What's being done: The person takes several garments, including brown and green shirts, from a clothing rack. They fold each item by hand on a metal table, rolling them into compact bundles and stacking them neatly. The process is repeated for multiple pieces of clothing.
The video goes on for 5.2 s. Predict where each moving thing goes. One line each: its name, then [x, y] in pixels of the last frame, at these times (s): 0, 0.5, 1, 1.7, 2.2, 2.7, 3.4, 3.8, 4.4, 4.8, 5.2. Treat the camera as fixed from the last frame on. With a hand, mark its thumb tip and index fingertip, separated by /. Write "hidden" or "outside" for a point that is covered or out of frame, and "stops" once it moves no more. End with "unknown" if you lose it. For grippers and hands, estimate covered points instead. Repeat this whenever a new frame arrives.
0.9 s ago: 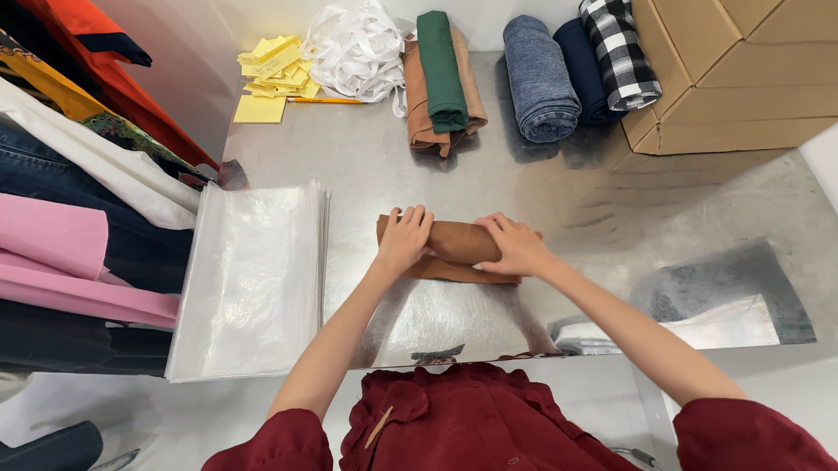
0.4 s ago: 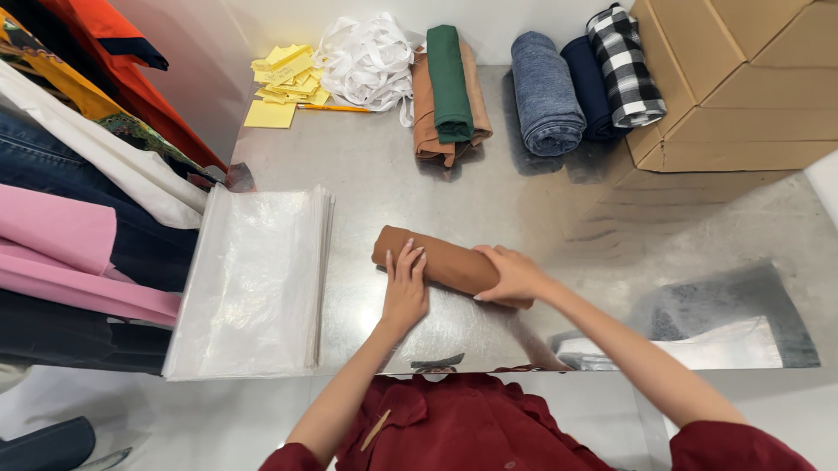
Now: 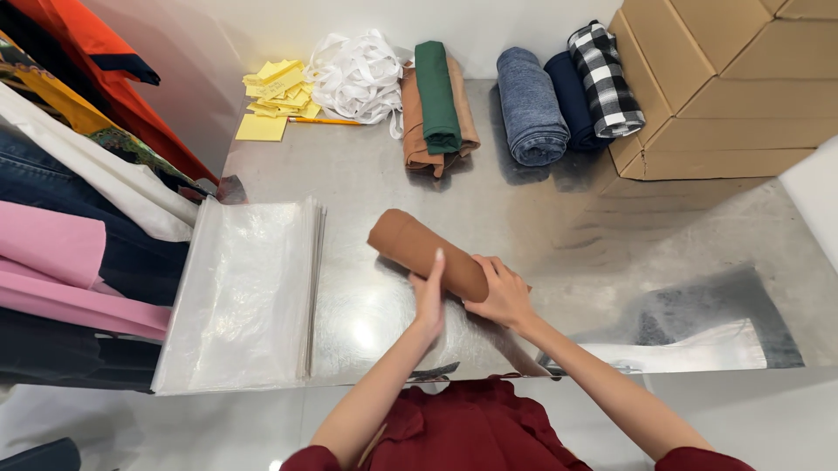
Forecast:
rolled brown garment: [443, 259] [449, 193] [505, 94] [494, 95] [487, 102] [480, 106] stops
black graphic T-shirt: [59, 348] [59, 348] [59, 348] [59, 348] [59, 348] [59, 348] [59, 348] [59, 348] [59, 348] outside outside
left hand: [453, 239]/[411, 264] [454, 171]/[451, 175] [512, 91]/[496, 109] [488, 114]/[477, 125] [471, 158]/[468, 157] [470, 172]/[475, 170] [285, 269]/[303, 261] outside outside outside outside
right hand: [465, 305]/[472, 258] [464, 252]/[489, 209] [496, 131]/[516, 129] [489, 117]/[501, 126] [472, 129]/[495, 133] [507, 146]/[502, 150] [472, 216]/[459, 203] [171, 427]/[170, 405] outside outside outside

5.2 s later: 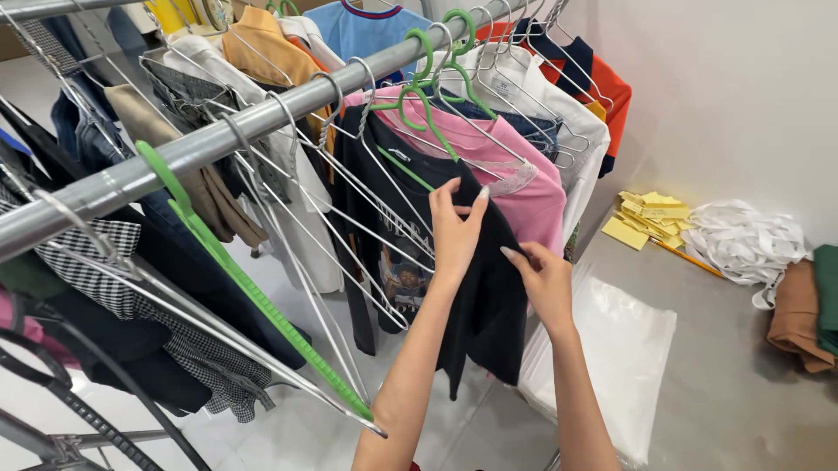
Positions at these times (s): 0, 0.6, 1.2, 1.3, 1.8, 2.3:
black graphic T-shirt: [439, 249] [443, 269] [439, 329] [442, 361] outside outside
left hand: [486, 192]/[459, 179] [463, 239]/[469, 242] [484, 295]/[472, 319] [473, 298]/[457, 316] [550, 406]/[530, 388] outside
right hand: [506, 250]/[506, 249] [493, 292]/[495, 298] [480, 345]/[472, 347] [477, 349]/[470, 350] outside/[558, 468] outside

